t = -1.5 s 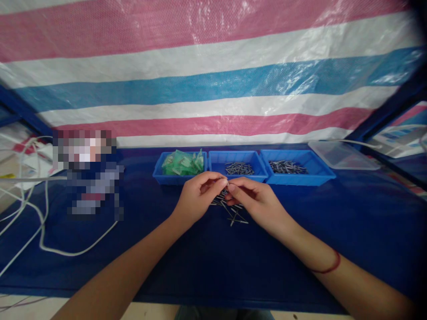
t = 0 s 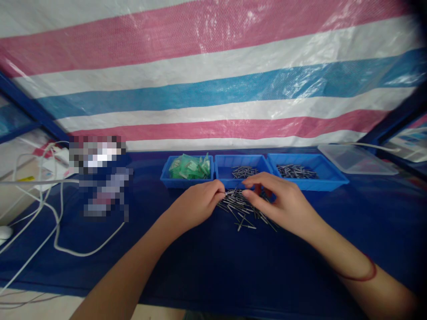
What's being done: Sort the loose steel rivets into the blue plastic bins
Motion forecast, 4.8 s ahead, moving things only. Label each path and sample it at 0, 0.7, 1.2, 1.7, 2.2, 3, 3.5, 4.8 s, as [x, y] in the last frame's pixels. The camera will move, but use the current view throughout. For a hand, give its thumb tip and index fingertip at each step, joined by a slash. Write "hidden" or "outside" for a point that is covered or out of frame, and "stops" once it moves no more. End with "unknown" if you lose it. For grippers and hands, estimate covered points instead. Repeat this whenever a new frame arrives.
steel rivet: [226, 192] [236, 188] [238, 187] [263, 167] hidden hidden hidden hidden
left hand: [223, 197]/[223, 201] [234, 186]/[231, 183] [233, 189]/[234, 187] [242, 205]/[244, 196] [247, 219]/[244, 217] [235, 193]/[237, 192] [242, 197]/[241, 195] [239, 210]/[239, 208]
right hand: [247, 193]/[244, 188] [240, 196]/[237, 198] [242, 193]/[241, 193] [273, 167]/[272, 171] [289, 161]/[283, 162] [241, 197]/[238, 199] [242, 191]/[240, 193] [287, 161]/[285, 165]

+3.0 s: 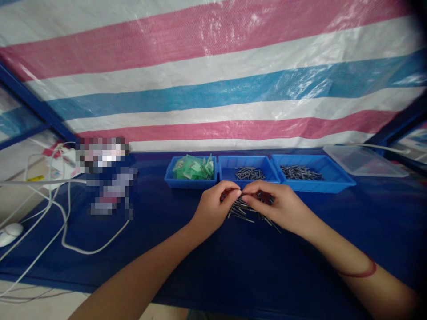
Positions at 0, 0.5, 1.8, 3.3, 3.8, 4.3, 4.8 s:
left hand: [239, 193]/[241, 193] [246, 197]/[245, 196] [243, 210]/[243, 208] [243, 194]/[244, 191] [255, 229]/[254, 219] [244, 198]/[245, 198] [240, 191]/[239, 190]
right hand: [246, 197]/[242, 199] [247, 191]/[244, 193] [292, 161]/[290, 166] [253, 193]/[248, 193] [288, 164]/[287, 167] [262, 191]/[255, 191] [250, 191]/[247, 194]

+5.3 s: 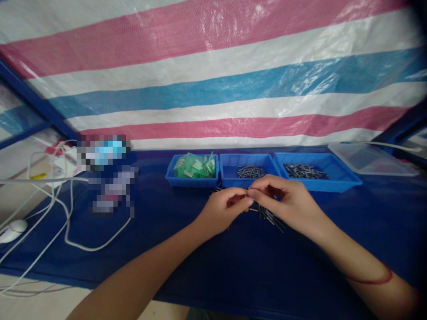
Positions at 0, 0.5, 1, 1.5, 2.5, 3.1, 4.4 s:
steel rivet: [248, 193] [264, 170] hidden hidden hidden hidden hidden
left hand: [253, 202]/[254, 200] [253, 203]/[250, 195] [257, 221]/[257, 211] [246, 209]/[247, 208] [249, 195]/[253, 187] [253, 196]/[249, 194] [250, 197]/[250, 196]
right hand: [251, 193]/[250, 196] [274, 178]/[271, 182] [336, 166]/[341, 168] [290, 168]/[291, 172] [259, 190]/[256, 189] [259, 195]/[256, 194] [261, 192]/[256, 188]

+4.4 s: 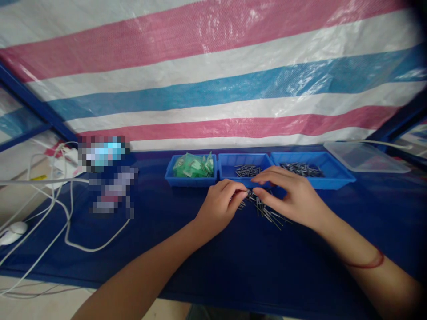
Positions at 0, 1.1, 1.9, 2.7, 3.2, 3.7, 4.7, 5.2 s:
steel rivet: [248, 191] [250, 192] [282, 154] hidden hidden hidden hidden hidden
steel rivet: hidden hidden hidden hidden [245, 188] [249, 192] [313, 152] hidden
left hand: [247, 195]/[247, 194] [252, 199]/[254, 200] [253, 205]/[253, 194] [248, 204]/[247, 203] [240, 189]/[243, 190] [251, 198]/[255, 198] [257, 221]/[259, 209] [259, 221]/[264, 209]
right hand: [257, 190]/[253, 186] [252, 190]/[253, 194] [293, 163]/[291, 166] [264, 186]/[261, 189] [252, 193]/[250, 196] [252, 192]/[253, 194] [319, 157]/[325, 158] [295, 162]/[296, 162]

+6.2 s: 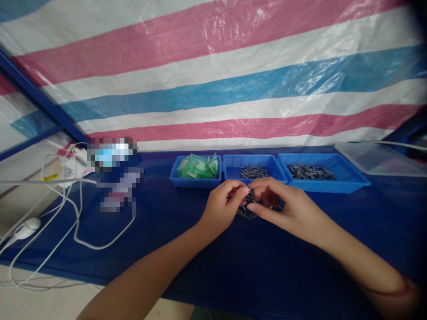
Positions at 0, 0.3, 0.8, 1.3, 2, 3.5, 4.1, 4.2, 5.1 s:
steel rivet: [250, 190] [253, 194] [253, 193] [254, 194] [312, 151] hidden hidden hidden hidden
left hand: [247, 189]/[249, 192] [251, 190]/[252, 195] [252, 192]/[250, 195] [258, 198]/[260, 199] [254, 210]/[250, 201] [248, 198]/[252, 194] [248, 192]/[247, 190] [247, 191]/[246, 190] [251, 196]/[250, 194]
right hand: [253, 207]/[249, 193] [247, 203]/[244, 204] [256, 196]/[253, 198] [256, 193]/[257, 195] [315, 163]/[317, 163] [259, 199]/[253, 194] [252, 202]/[248, 205] [252, 201]/[248, 204] [258, 194]/[254, 191]

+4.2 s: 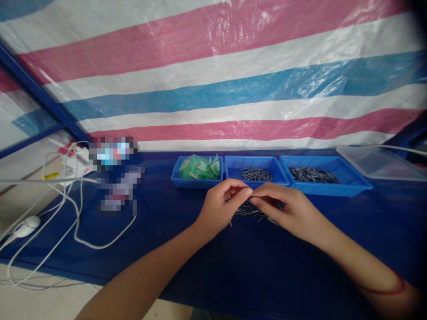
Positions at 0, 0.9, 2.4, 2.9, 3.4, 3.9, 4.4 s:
steel rivet: hidden hidden [255, 194] [255, 191] [252, 193] [267, 178] hidden
left hand: [250, 192]/[249, 191] [254, 198]/[253, 195] [252, 197]/[254, 197] [249, 194]/[249, 192] [248, 191]/[249, 189] [255, 203]/[256, 196] [258, 218]/[261, 212]
right hand: [255, 202]/[251, 205] [261, 196]/[257, 192] [262, 200]/[258, 200] [260, 194]/[257, 194] [254, 198]/[250, 203] [280, 180]/[278, 178] [322, 163]/[327, 159]

